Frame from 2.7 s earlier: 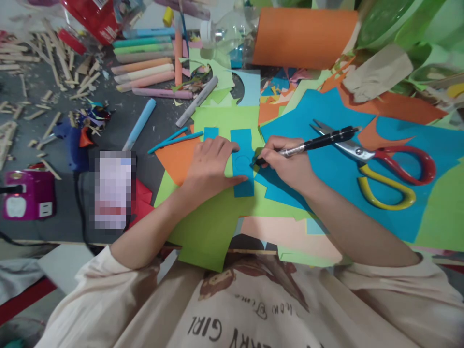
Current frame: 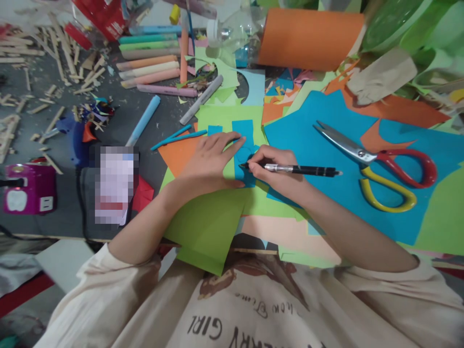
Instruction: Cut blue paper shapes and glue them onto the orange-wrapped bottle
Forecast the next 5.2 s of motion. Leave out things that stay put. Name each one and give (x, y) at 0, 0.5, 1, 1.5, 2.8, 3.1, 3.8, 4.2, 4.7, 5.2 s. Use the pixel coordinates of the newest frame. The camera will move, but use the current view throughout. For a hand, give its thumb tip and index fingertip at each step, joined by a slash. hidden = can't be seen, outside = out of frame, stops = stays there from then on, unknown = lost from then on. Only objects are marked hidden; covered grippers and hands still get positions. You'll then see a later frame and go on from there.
black pen: (291, 169) (291, 168) (289, 169) (288, 170) (313, 320) (327, 225) (291, 173) (289, 170) stops
left hand: (239, 182)/(245, 140) (240, 182)/(244, 141) (239, 181)/(245, 140) (239, 181)/(244, 140) (241, 179)/(243, 141) (239, 178)/(244, 141) (239, 186)/(243, 143) (238, 184)/(243, 144) (239, 185)/(243, 143) (235, 167)/(244, 142)
right hand: (250, 166)/(256, 171) (248, 166)/(255, 173) (245, 168)/(253, 174) (245, 170)/(253, 176) (265, 291)/(247, 321) (248, 209)/(238, 216) (243, 167)/(259, 178) (246, 171)/(259, 180) (247, 171)/(258, 178) (247, 174)/(262, 181)

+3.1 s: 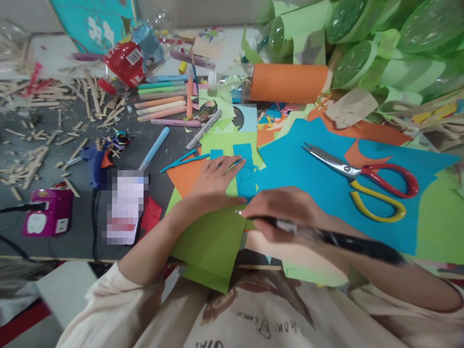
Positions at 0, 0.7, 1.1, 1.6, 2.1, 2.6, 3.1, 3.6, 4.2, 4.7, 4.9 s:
black pen: (319, 236) (286, 190) (285, 187) (285, 187) (285, 186) (285, 184) (285, 183) (297, 183) (302, 178) stops
left hand: (241, 195)/(244, 161) (241, 202)/(243, 163) (240, 200)/(243, 163) (241, 201)/(243, 162) (237, 185)/(243, 162) (238, 186)/(243, 162) (237, 186)/(243, 163) (242, 190)/(242, 163) stops
right hand: (251, 224)/(242, 231) (244, 185)/(259, 195) (247, 189)/(259, 196) (247, 188)/(258, 195) (248, 191)/(261, 197) (246, 190)/(262, 197) (242, 191)/(264, 197) (254, 184)/(262, 191) (258, 172)/(262, 180) stops

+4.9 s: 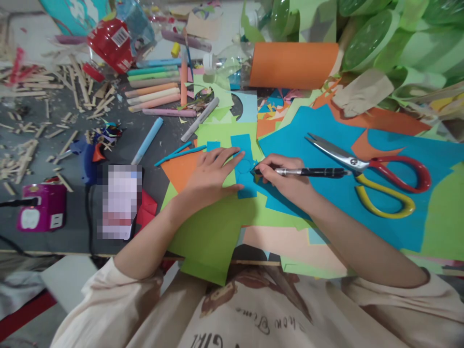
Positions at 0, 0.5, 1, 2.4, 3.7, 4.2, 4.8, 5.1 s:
black pen: (302, 172) (305, 168) (304, 171) (302, 177) (280, 186) (248, 178) stops
green bottle and paper craft: (381, 34) (381, 34) (381, 34) (381, 34) (381, 34) (381, 34) outside outside
right hand: (259, 168)/(261, 177) (264, 169)/(267, 179) (262, 171)/(272, 182) (261, 182)/(268, 193) (256, 169)/(248, 164) (243, 58)/(234, 48) (341, 15)/(384, 23) unknown

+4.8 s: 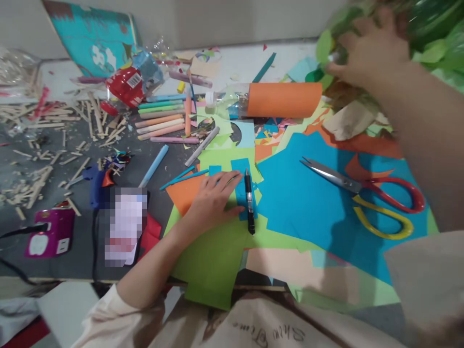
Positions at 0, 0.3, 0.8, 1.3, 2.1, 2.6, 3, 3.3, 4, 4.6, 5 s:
black pen: (249, 200) (249, 200) (249, 200) (276, 191) (308, 188) (301, 199) (299, 197) (297, 196) (295, 196) stops
blue paper rectangle: (244, 189) (244, 190) (244, 189) (247, 191) (253, 204) (252, 209) stops
green bottle and paper craft: (410, 34) (407, 50) (401, 77) stops
left hand: (241, 205)/(240, 178) (242, 205)/(241, 177) (241, 205)/(240, 177) (244, 208)/(245, 180) (246, 217)/(254, 197) (244, 222)/(255, 209) (246, 229)/(257, 211) (246, 226)/(258, 210) stops

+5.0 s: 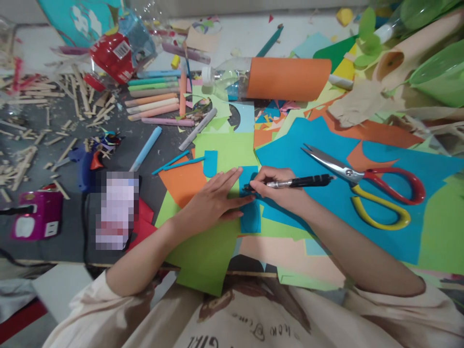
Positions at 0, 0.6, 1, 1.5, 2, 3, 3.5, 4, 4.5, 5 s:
black pen: (290, 183) (291, 183) (290, 182) (287, 182) (287, 183) (286, 184) (286, 183) (301, 182) (301, 177) (300, 177)
right hand: (248, 183)/(259, 191) (247, 178)/(255, 184) (246, 177)/(255, 183) (246, 174)/(255, 178) (247, 174)/(255, 176) (249, 173)/(257, 176) (248, 174)/(255, 177) (257, 172)/(265, 179) (259, 174)/(275, 186) (257, 173)/(276, 186)

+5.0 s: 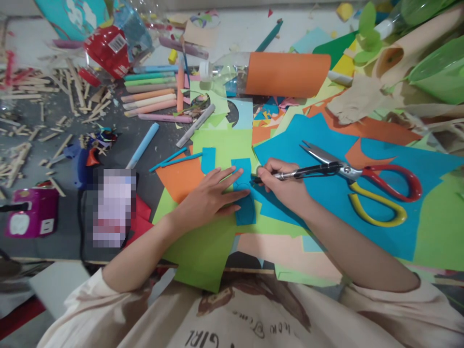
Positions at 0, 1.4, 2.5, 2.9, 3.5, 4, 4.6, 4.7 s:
blue paper rectangle: (244, 191) (244, 194) (244, 195) (244, 195) (243, 198) (243, 198) (248, 209) (248, 209)
right hand: (255, 170)/(274, 183) (262, 162)/(275, 179) (262, 166)/(278, 178) (261, 166)/(275, 179) (259, 171)/(273, 184) (257, 166)/(273, 181) stops

